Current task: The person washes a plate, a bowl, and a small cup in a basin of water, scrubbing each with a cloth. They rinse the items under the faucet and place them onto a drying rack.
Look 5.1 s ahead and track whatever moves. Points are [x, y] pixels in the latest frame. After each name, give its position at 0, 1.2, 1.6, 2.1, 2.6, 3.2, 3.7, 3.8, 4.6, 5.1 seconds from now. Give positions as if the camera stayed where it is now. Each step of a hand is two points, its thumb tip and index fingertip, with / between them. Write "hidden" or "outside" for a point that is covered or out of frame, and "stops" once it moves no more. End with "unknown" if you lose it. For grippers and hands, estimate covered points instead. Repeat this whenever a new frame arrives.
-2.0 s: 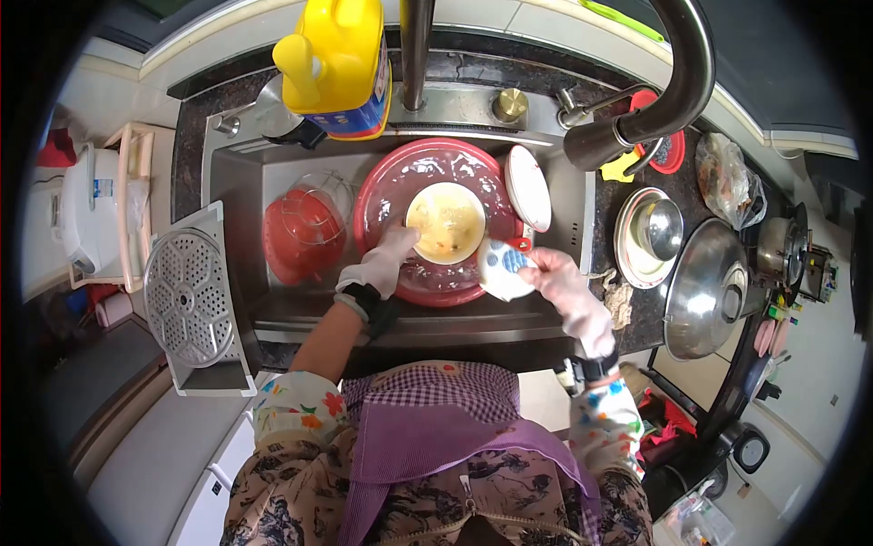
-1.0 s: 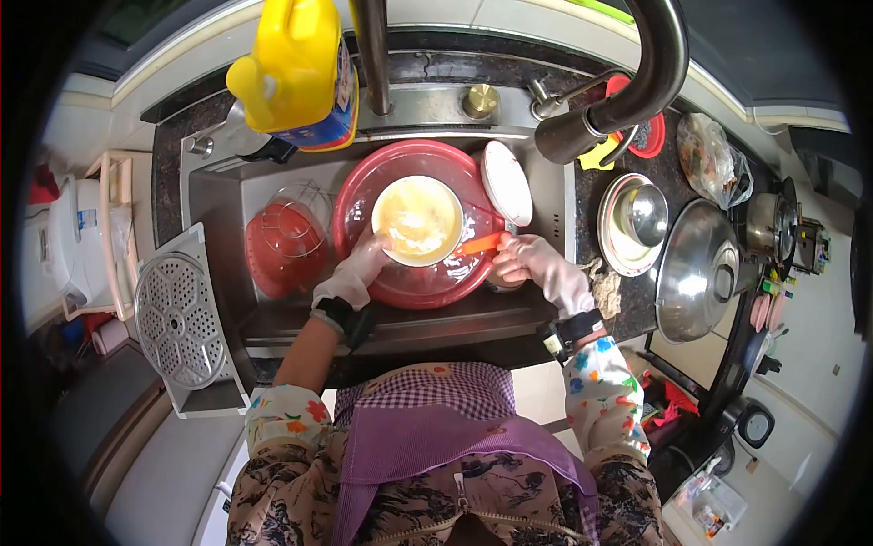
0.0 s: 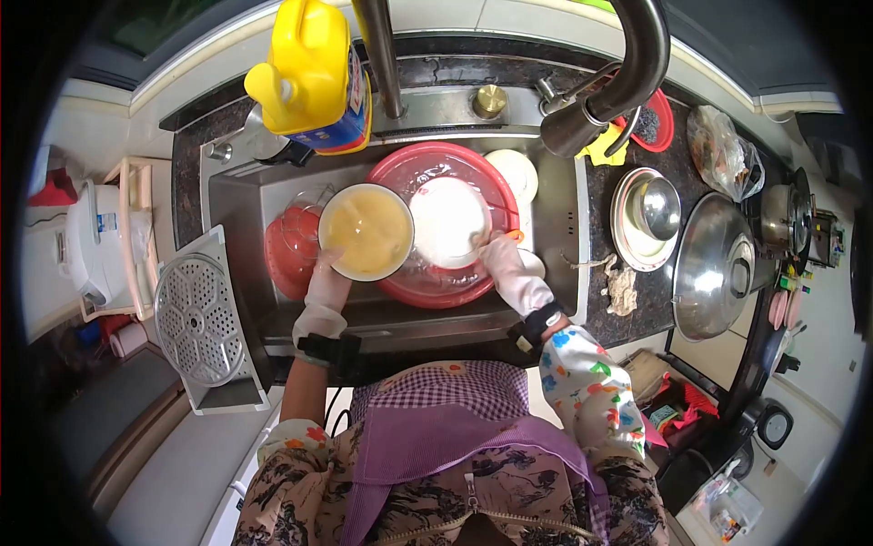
large white bowl: [366, 232] [483, 211] [505, 199] [524, 174] [517, 169] [422, 198] [449, 193] stops
small white cup with blue pattern: [531, 266] [531, 266] [531, 266] [531, 266] [531, 266] [531, 266] [507, 277] [505, 279] [529, 285] [438, 270]
white soup spoon: hidden [464, 248] [571, 245] [534, 279] [518, 266] [462, 262] hidden hidden hidden hidden
left hand: [337, 247]/[345, 230] [448, 203]/[456, 196] [479, 188]/[472, 173] [525, 170]/[492, 151] [506, 192]/[500, 150] [423, 205]/[385, 183] [421, 199]/[409, 184] [409, 194]/[402, 189] [399, 190]/[397, 190] [424, 259]/[436, 272]
right hand: [480, 243]/[486, 239] [469, 249]/[465, 245] [557, 249]/[547, 247] [530, 258]/[520, 259] [511, 270]/[504, 269] [471, 267]/[460, 250] [519, 289]/[516, 276] [519, 294]/[516, 281] [543, 305]/[536, 295] [454, 294]/[455, 286]

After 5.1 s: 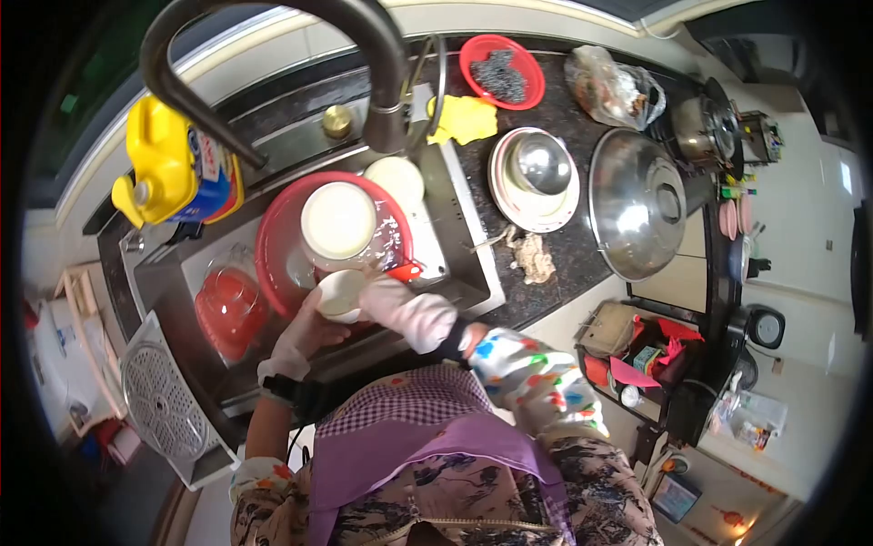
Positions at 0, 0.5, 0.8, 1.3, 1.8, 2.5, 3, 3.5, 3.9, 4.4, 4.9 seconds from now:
small white cup with blue pattern: [342, 295] [332, 301] [343, 299] [320, 295] [324, 278] [324, 256] [335, 273] [330, 259] [327, 265] [327, 268] [324, 275]
beige dishcloth: [531, 255] [524, 243] [520, 243] [471, 291] [331, 290] [346, 297] [359, 261] [352, 260] [354, 253] [357, 217] [342, 257]
left hand: [322, 290]/[341, 297] [325, 298]/[303, 287] [315, 311]/[315, 292] [311, 310]/[296, 276] [315, 290]/[313, 274] [309, 281]/[286, 245] [317, 288]/[303, 264] [315, 284]/[292, 259] [317, 288]/[296, 262] [316, 290]/[311, 267] [316, 294]/[304, 271]
right hand: [367, 313]/[366, 305] [510, 262]/[524, 239] [519, 251]/[533, 228] [462, 296]/[459, 277] [317, 293]/[316, 288] [330, 282]/[335, 287] [341, 269]/[346, 271] [335, 269]/[346, 252] [337, 257]/[344, 264] [350, 230]/[348, 221] [336, 285]/[327, 263]

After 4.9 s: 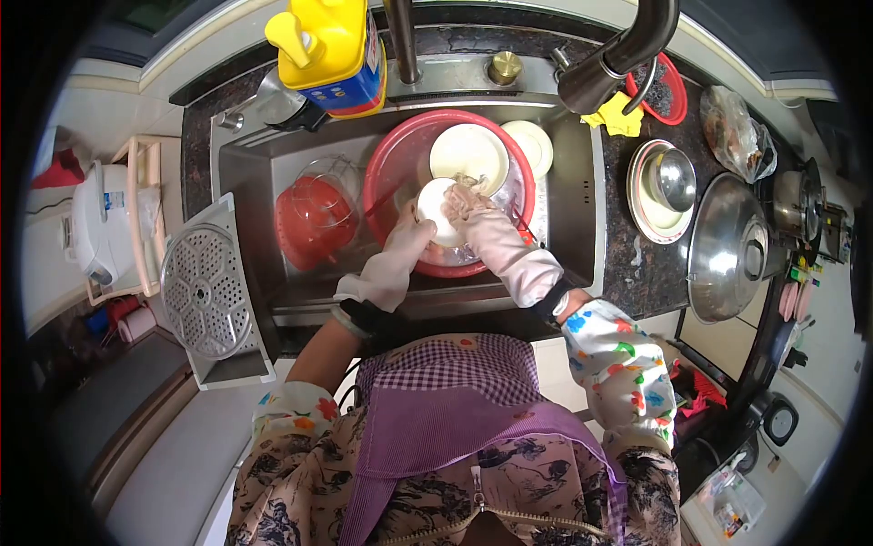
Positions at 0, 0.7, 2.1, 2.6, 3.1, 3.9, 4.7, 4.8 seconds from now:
small white cup with blue pattern: [442, 210] [439, 208] [446, 205] [445, 210] [456, 228] [436, 214] [438, 229] [441, 217]
beige dishcloth: [462, 199] [440, 213] [458, 204] [459, 213] [457, 187] [422, 244] [445, 202] [464, 180]
left hand: [431, 226]/[420, 200] [433, 220]/[437, 208] [423, 221]/[413, 179] [425, 227]/[412, 186] [430, 233]/[440, 214] [412, 196]/[422, 209] [413, 192]/[435, 203] [413, 183]/[437, 193]
right hand: [452, 223]/[447, 200] [439, 226]/[430, 206] [452, 193]/[464, 192] [447, 200]/[461, 205] [446, 196]/[450, 192] [430, 245]/[416, 231] [425, 228]/[424, 215] [443, 190]/[437, 190]

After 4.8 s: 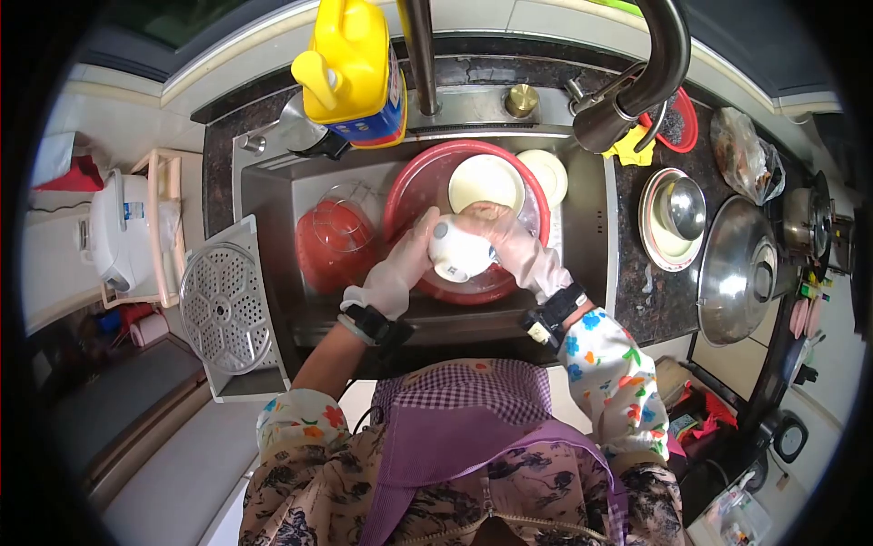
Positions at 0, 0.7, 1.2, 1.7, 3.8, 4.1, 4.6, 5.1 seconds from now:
small white cup with blue pattern: [460, 248] [438, 253] [436, 252] [431, 248] [401, 258] [399, 255] [416, 246] [433, 238]
beige dishcloth: [483, 214] [451, 231] [456, 236] [461, 251] [438, 239] [444, 244] [419, 211] [436, 249]
left hand: [433, 214]/[456, 224] [428, 210]/[436, 220] [426, 246]/[417, 216] [417, 211]/[427, 227] [379, 231]/[396, 235] [372, 225]/[389, 230] [420, 253]/[422, 236] [437, 248]/[421, 213]
right hand: [462, 224]/[456, 223] [442, 237]/[434, 220] [460, 243]/[454, 236] [449, 252]/[448, 245] [441, 267]/[430, 249] [448, 264]/[442, 258] [407, 231]/[395, 218] [445, 254]/[432, 240]

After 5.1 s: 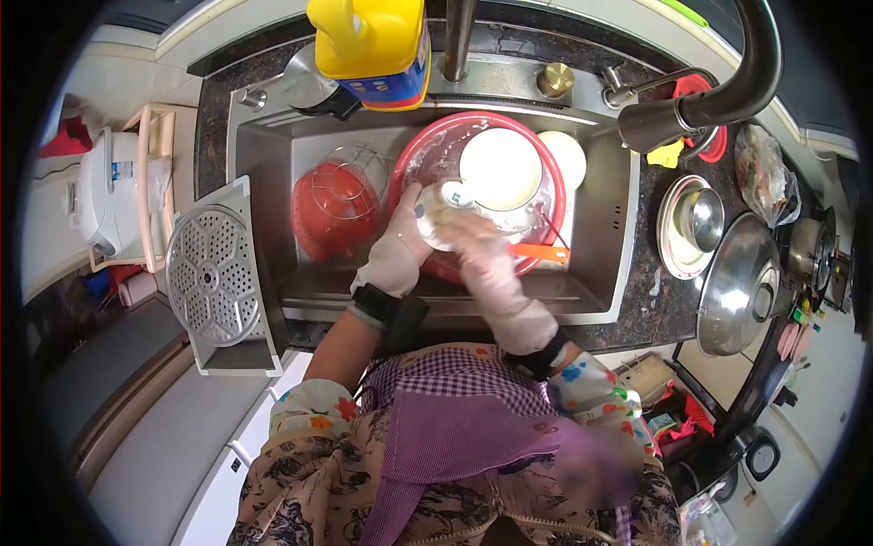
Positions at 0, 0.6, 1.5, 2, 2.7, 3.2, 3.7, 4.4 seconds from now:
small white cup with blue pattern: [442, 213] [439, 210] [457, 220] [448, 211] [460, 240] [441, 227] [447, 236] [457, 210]
beige dishcloth: [449, 229] [472, 234] [487, 189] [476, 234] [465, 231] [523, 233] [477, 220] [452, 237]
left hand: [446, 225]/[432, 185] [426, 175]/[441, 185] [452, 211]/[444, 186] [438, 193]/[443, 178] [458, 214]/[472, 221] [439, 227]/[424, 206] [435, 219]/[434, 209] [443, 193]/[444, 191]
right hand: [458, 236]/[446, 219] [469, 227]/[465, 225] [505, 182]/[477, 175] [497, 206]/[488, 184] [455, 240]/[451, 228] [523, 219]/[521, 207] [467, 234]/[459, 218] [453, 240]/[451, 230]

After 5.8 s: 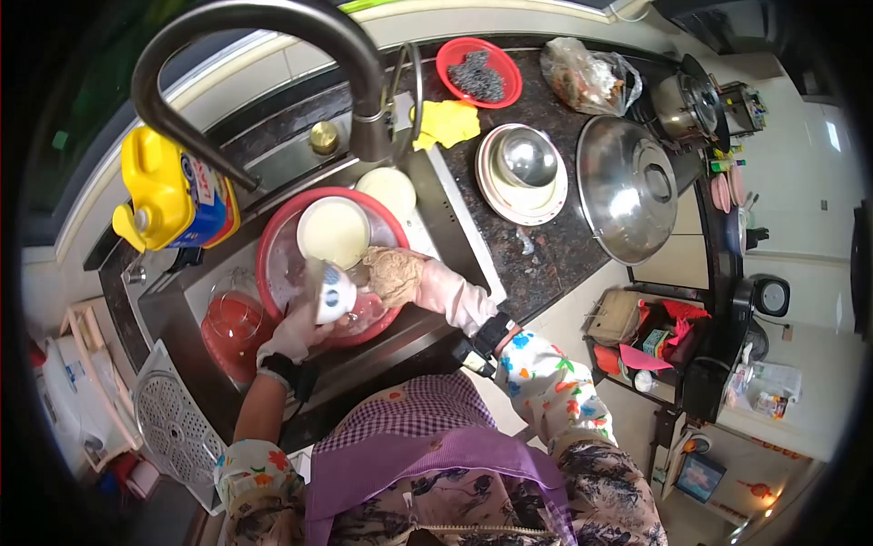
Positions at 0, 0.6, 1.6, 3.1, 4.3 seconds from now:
small white cup with blue pattern: [331, 292] [477, 197] [559, 134] [565, 119] [565, 119]
beige dishcloth: [391, 274] [501, 245] [506, 222] [448, 223] [381, 274]
left hand: [332, 318]/[336, 309] [449, 202]/[454, 192] [540, 127]/[541, 117] [284, 302]/[281, 294] [318, 295]/[302, 288]
right hand: [399, 254]/[374, 256] [513, 218]/[497, 217] [508, 211]/[498, 206] [451, 192]/[429, 201] [378, 252]/[365, 255]

